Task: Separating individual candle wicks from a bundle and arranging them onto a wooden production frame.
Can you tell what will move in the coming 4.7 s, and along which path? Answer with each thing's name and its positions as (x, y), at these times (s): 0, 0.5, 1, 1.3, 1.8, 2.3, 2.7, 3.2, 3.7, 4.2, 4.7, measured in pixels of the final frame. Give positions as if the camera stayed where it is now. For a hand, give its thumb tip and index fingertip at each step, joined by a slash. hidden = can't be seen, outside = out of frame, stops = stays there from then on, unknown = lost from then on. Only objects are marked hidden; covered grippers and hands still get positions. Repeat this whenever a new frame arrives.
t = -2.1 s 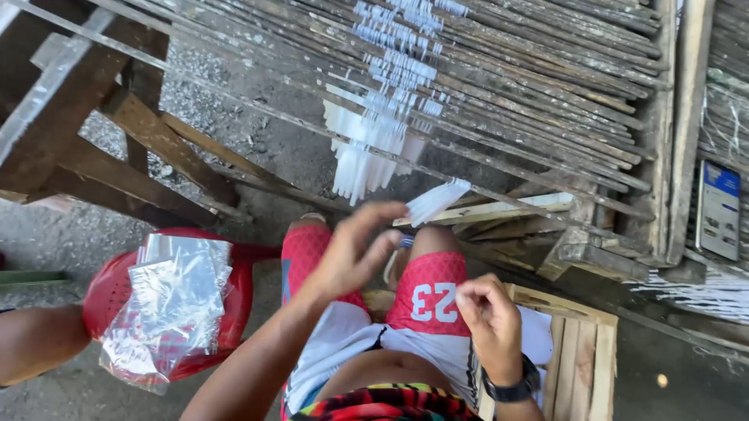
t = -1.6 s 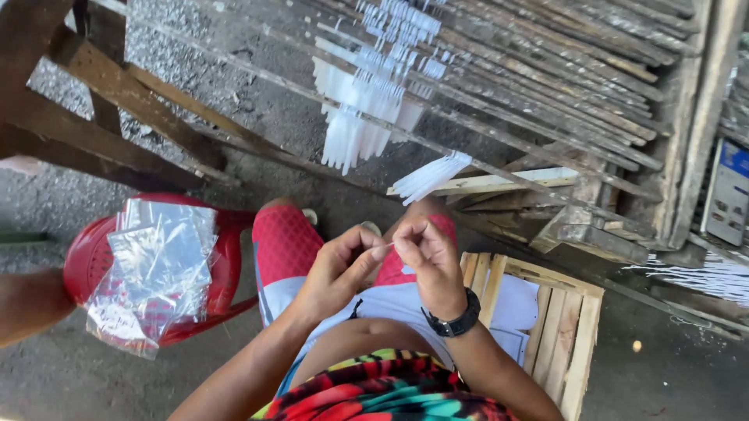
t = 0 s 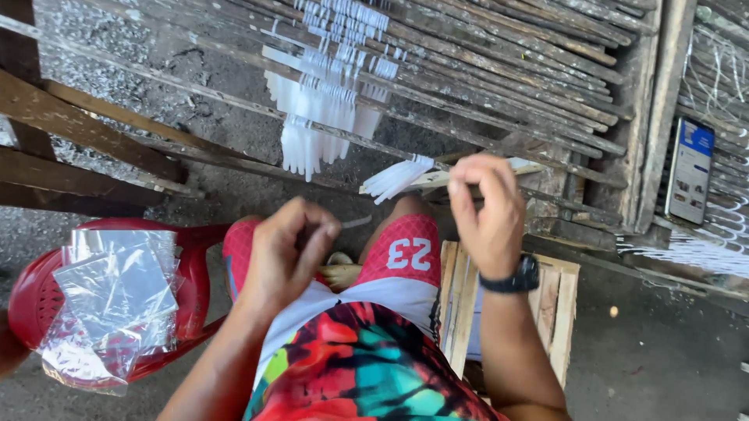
small bunch of white candles: (396, 179) (396, 179) (384, 179) (383, 180) (379, 179) (384, 174) (379, 181) (385, 179) (385, 180) (379, 185) (379, 184)
short thin string: (355, 222) (373, 182) (388, 148) (391, 151) (383, 151) (392, 155) (394, 151) (403, 155) stops
left hand: (332, 229)/(333, 227) (370, 137)/(361, 137) (369, 145)/(363, 141) (371, 146)/(365, 143) (368, 149)/(362, 146) (372, 149)/(364, 146) (373, 147)/(363, 142) (386, 142)/(381, 142) (388, 146)/(388, 140) (387, 148)/(387, 143) (389, 150)/(380, 148)
right hand: (458, 176)/(456, 178) (436, 162)/(430, 156) (421, 155)/(422, 156) (415, 158)/(412, 155) (390, 157)/(421, 171) (415, 158)/(417, 161) (416, 156)/(423, 159) (424, 151)/(425, 157) (423, 149)/(421, 154) stops

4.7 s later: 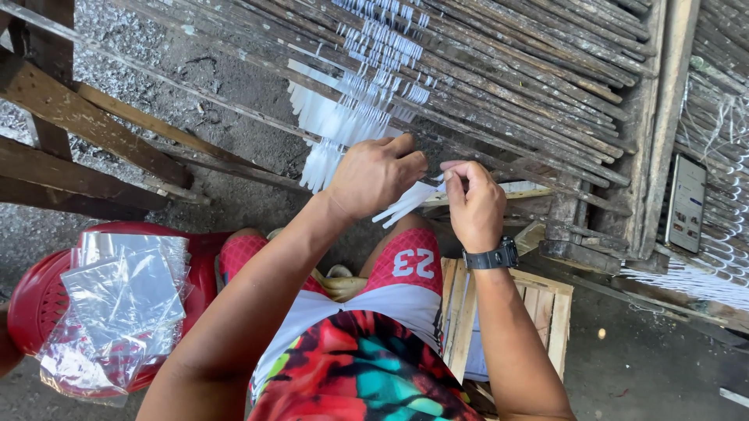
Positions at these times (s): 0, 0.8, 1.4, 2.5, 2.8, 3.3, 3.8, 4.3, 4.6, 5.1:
small bunch of white candles: (407, 201) (411, 201) (412, 201) (414, 206) (435, 192) (415, 194) (429, 193) (451, 196) (456, 199) (448, 197)
short thin string: (433, 179) (437, 176) (437, 175) hidden hidden (390, 193) (417, 173) (461, 164) (491, 158) (479, 152)
left hand: (426, 169)/(416, 167) (431, 173)/(419, 170) (430, 173)/(420, 171) (438, 174)/(427, 178) (433, 180)/(424, 186) (363, 206)/(368, 193) (359, 187)/(355, 182) (470, 165)/(473, 160) (479, 161)/(477, 159) (488, 160)/(486, 137)
right hand: (451, 172)/(448, 174) (453, 169)/(448, 170) (454, 168)/(448, 170) (451, 168)/(448, 172) (457, 172)/(446, 175) (452, 177)/(446, 185) (490, 157)/(474, 163) (499, 147)/(494, 159) (516, 147)/(500, 145) (472, 163)/(468, 164)

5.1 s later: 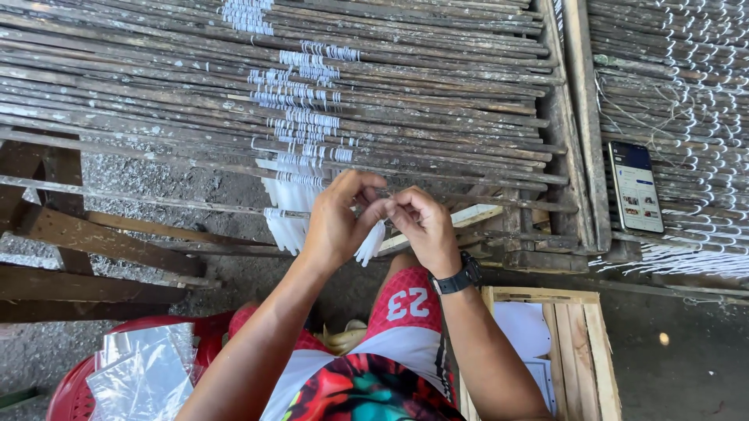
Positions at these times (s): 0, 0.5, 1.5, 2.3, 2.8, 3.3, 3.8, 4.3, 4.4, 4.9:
short thin string: (387, 199) (393, 199) (398, 195) (403, 199) (404, 203) (396, 198) (404, 191) (402, 206) stops
left hand: (391, 204)/(383, 186) (391, 206)/(390, 207) (392, 194)/(392, 199) (401, 202)/(398, 205) (403, 204)/(399, 208) (393, 198)/(394, 201) (393, 198)/(391, 192) (398, 209)/(393, 212) (397, 210)/(394, 214) (406, 217)/(400, 203)
right hand: (389, 208)/(386, 209) (399, 195)/(394, 192) (408, 191)/(402, 190) (410, 191)/(404, 189) (411, 201)/(407, 200) (400, 207)/(396, 201) (407, 200)/(404, 197) (413, 196)/(409, 198) (413, 196)/(409, 197) (414, 202)/(411, 199)

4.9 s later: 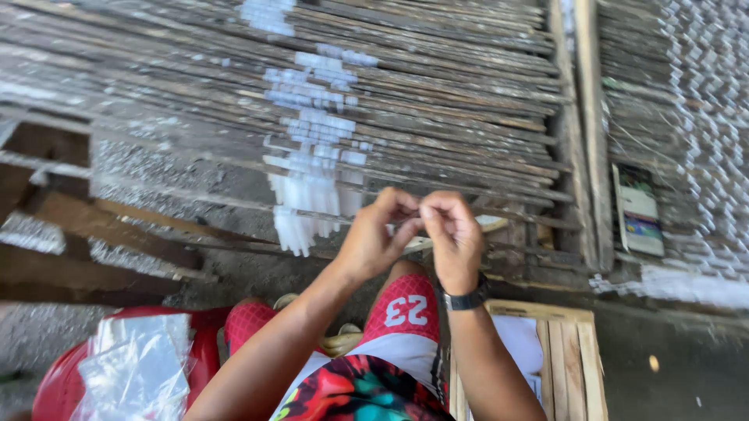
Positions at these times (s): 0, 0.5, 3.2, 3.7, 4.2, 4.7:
short thin string: (418, 213) (422, 222) hidden (425, 232) hidden hidden
left hand: (419, 222)/(415, 207) (420, 233)/(418, 220) (429, 237)/(430, 226) (422, 233)/(421, 227) (402, 237)/(400, 235) (399, 265)/(395, 267)
right hand: (428, 207)/(425, 205) (430, 219)/(433, 217) (436, 227)/(435, 222) (430, 225)/(433, 226) (418, 256)/(406, 248) (401, 254)/(383, 244)

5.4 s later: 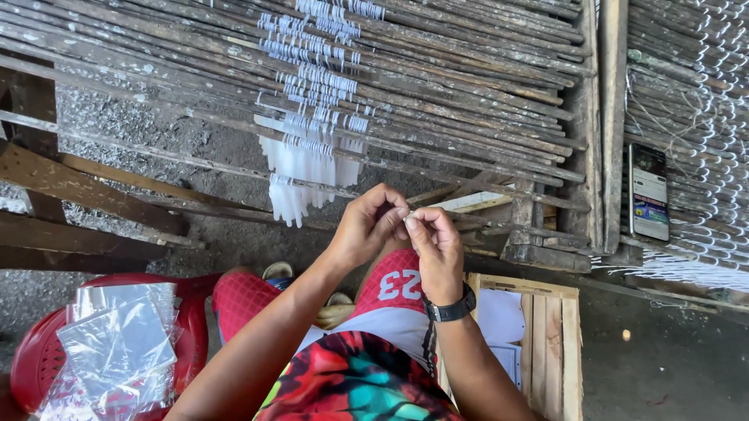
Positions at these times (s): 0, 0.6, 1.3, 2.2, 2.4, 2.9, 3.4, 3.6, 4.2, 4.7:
left hand: (406, 209)/(407, 212) (407, 210)/(408, 211) (402, 206)/(402, 214) (397, 209)/(402, 195) (397, 207)/(403, 179) stops

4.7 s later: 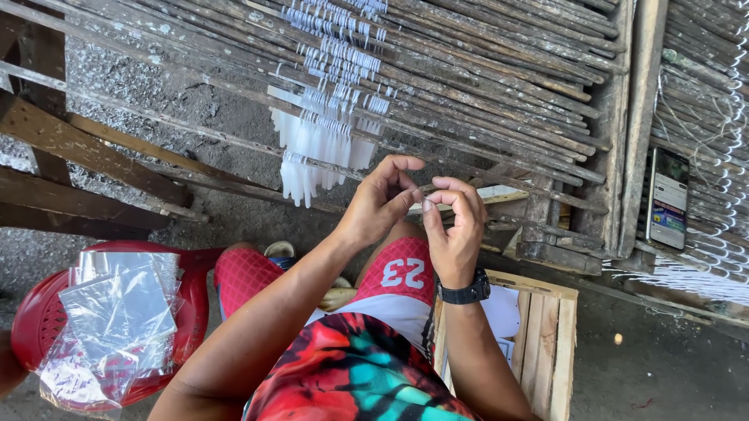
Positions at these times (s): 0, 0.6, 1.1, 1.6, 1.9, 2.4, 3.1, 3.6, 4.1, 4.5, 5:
short thin string: (424, 200) (422, 200) (419, 201) (423, 202) (424, 202) (427, 203) (434, 201) (449, 206) (438, 203) (437, 204) (442, 198)
left hand: (418, 194)/(420, 165) (416, 196)/(423, 167) (415, 195)/(422, 167) (417, 201)/(425, 173) (415, 204)/(425, 178) (416, 207)/(419, 197) (414, 207)/(416, 195) (438, 213)/(432, 205) (426, 205)/(415, 198) (423, 210)/(413, 205) (422, 220)/(434, 194)
right hand: (428, 199)/(431, 203) (425, 202)/(428, 201) (426, 201)/(427, 200) (430, 198)/(430, 202) (434, 201)/(432, 207) (442, 203)/(439, 210) (458, 210)/(454, 215) (460, 212)/(457, 216) (459, 211)/(456, 215) (458, 212)/(454, 216) (449, 214)/(448, 219)

